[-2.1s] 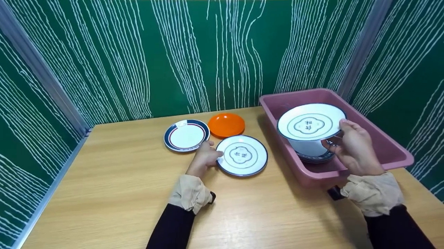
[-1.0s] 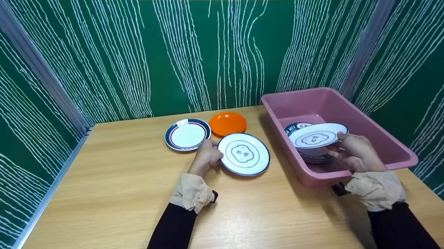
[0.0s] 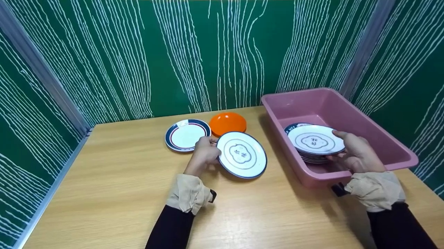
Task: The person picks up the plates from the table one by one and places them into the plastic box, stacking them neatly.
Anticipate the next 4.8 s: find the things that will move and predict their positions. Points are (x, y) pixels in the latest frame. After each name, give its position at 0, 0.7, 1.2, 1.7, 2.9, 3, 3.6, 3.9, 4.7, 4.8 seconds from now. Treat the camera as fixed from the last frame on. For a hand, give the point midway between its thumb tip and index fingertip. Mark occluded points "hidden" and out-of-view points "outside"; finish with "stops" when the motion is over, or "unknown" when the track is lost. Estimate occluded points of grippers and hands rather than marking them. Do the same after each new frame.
white plate with thin blue rim and center motif: (241, 155) (241, 155) (241, 154) (234, 148) (255, 124) (258, 124) (272, 128) (274, 129) (297, 119) (300, 118)
left hand: (228, 148) (229, 146) (229, 144) (228, 133) (235, 118) (237, 119) (252, 126) (253, 128) (220, 126) (213, 126)
right hand: (339, 131) (338, 128) (340, 127) (355, 124) (325, 119) (321, 120) (306, 128) (308, 130) (333, 119) (337, 118)

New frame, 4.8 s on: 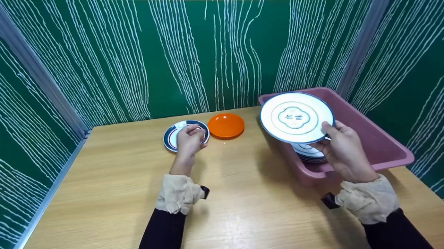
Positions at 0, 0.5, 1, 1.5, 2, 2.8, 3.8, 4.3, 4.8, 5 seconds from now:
white plate with thin blue rim and center motif: (297, 118) (319, 112) (324, 119) (319, 127) (315, 131) (319, 132) (310, 131) stops
white plate with navy band and red ring: (176, 135) (176, 135) (188, 135) (188, 135) (187, 135) (187, 136) (183, 137) (187, 133) (196, 121) (202, 117)
left hand: (211, 127) (187, 139) (178, 146) (181, 148) (181, 149) (175, 149) (171, 145) (173, 139) (180, 126) (183, 122)
right hand: (333, 118) (350, 115) (355, 119) (343, 127) (341, 127) (340, 126) (343, 123) (347, 119) (342, 114) (338, 114)

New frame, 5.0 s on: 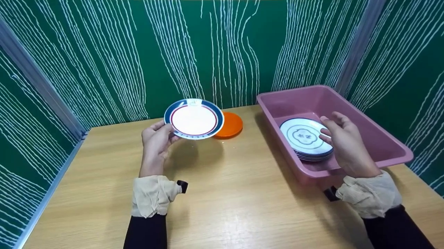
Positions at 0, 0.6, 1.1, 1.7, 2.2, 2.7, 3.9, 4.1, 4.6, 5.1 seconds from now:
white plate with navy band and red ring: (194, 119) (217, 113) (245, 115) (268, 126) (278, 125) (300, 114) (317, 124) (318, 126) (318, 130) (317, 131)
left hand: (181, 122) (198, 113) (222, 117) (242, 126) (247, 127) (240, 127) (224, 135) stops
right hand: (336, 112) (324, 114) (311, 117) (308, 122) (317, 118) (338, 109) (348, 119) (346, 122) (344, 127) (343, 125)

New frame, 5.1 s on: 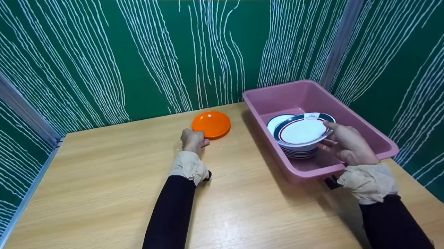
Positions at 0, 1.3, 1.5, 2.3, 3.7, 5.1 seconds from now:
white plate with navy band and red ring: (305, 130) (274, 125) stops
small orange plate: (211, 124) (212, 127) (212, 128) (211, 115) (253, 113) (298, 114)
left hand: (208, 134) (206, 135) (204, 136) (202, 120) (244, 116) (290, 154)
right hand: (329, 121) (333, 120) (337, 120) (343, 114) (300, 118) (327, 111)

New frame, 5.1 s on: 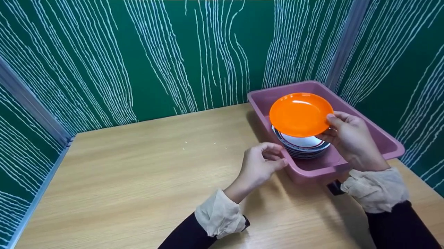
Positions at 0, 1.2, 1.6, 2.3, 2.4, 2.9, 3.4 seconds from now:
small orange plate: (301, 115) (308, 127) (307, 129) (306, 129) (306, 130) (306, 130) hidden
right hand: (331, 112) (336, 125) (333, 127) (334, 124) stops

